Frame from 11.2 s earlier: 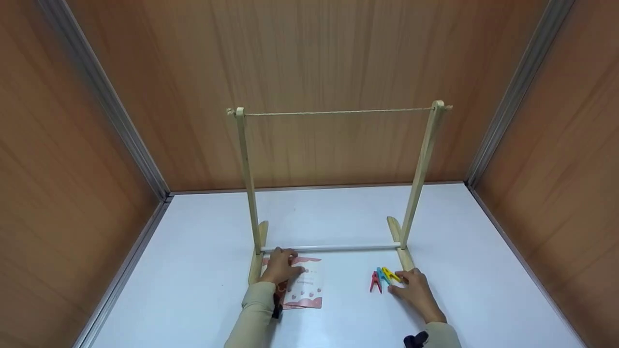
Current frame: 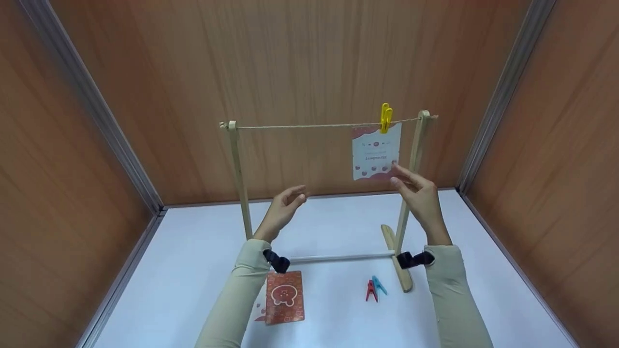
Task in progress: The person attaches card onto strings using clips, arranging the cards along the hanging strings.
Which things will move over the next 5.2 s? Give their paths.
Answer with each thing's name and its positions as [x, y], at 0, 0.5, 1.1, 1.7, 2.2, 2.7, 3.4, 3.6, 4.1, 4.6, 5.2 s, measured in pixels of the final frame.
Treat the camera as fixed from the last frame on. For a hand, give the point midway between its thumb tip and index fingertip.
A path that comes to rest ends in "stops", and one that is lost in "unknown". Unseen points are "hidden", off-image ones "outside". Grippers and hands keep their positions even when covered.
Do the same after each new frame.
left hand: [302, 192] [296, 224] [281, 254] [274, 266] [271, 271] [271, 274] [271, 278] [271, 279] [272, 282] stops
right hand: [389, 172] [384, 206] [376, 241] [376, 266] [376, 277] [377, 282] [371, 291] [370, 292] [372, 290] [372, 291] [376, 285]

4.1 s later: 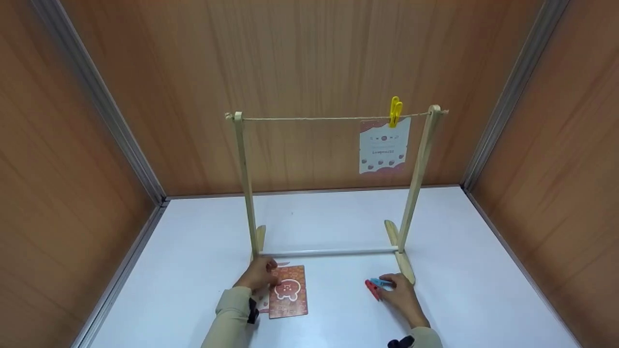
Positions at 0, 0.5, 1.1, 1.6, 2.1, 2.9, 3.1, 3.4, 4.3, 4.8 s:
red bear card: [288, 292] [289, 292] [289, 293] [289, 293] [289, 293] [290, 293] [290, 292] [291, 291] [299, 283] [308, 260]
blue clothespin: [381, 283] [382, 284] [381, 284] [381, 281] [377, 279] [379, 277] [379, 276] [378, 276] [379, 270] [380, 261]
left hand: [275, 275] [274, 276] [273, 277] [275, 277] [275, 275] [275, 277] [275, 276] [275, 274] [287, 256] [292, 238]
right hand: [374, 285] [375, 286] [379, 281] [380, 276] [378, 281] [380, 276] [380, 274] [379, 276] [379, 267] [378, 257]

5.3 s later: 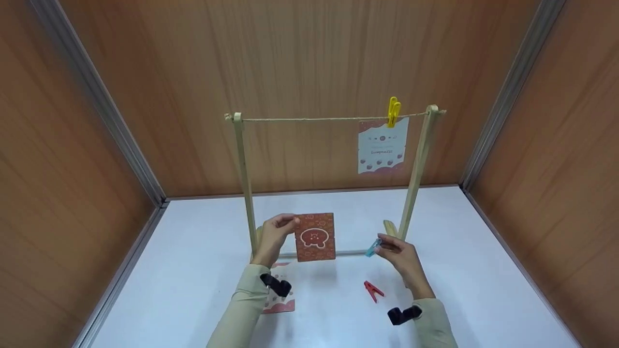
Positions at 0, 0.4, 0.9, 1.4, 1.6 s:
red bear card: [315, 237] [318, 221] [324, 202] [331, 183] [333, 176]
blue clothespin: [373, 247] [368, 231] [362, 204] [361, 178] [363, 167]
left hand: [295, 218] [297, 203] [302, 184] [310, 164] [311, 157]
right hand: [372, 242] [367, 228] [362, 199] [361, 172] [364, 161]

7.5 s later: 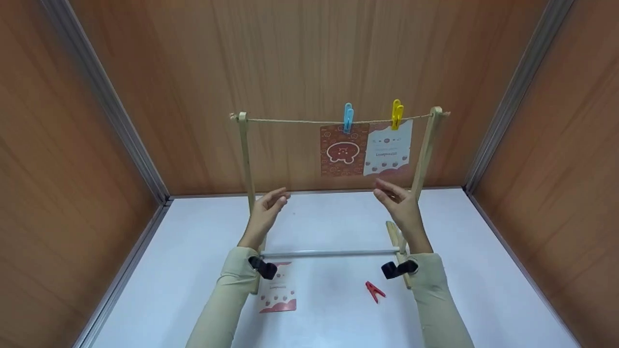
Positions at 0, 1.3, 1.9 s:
left hand: [281, 194] [269, 253] [269, 263]
right hand: [371, 185] [370, 251] [373, 276]

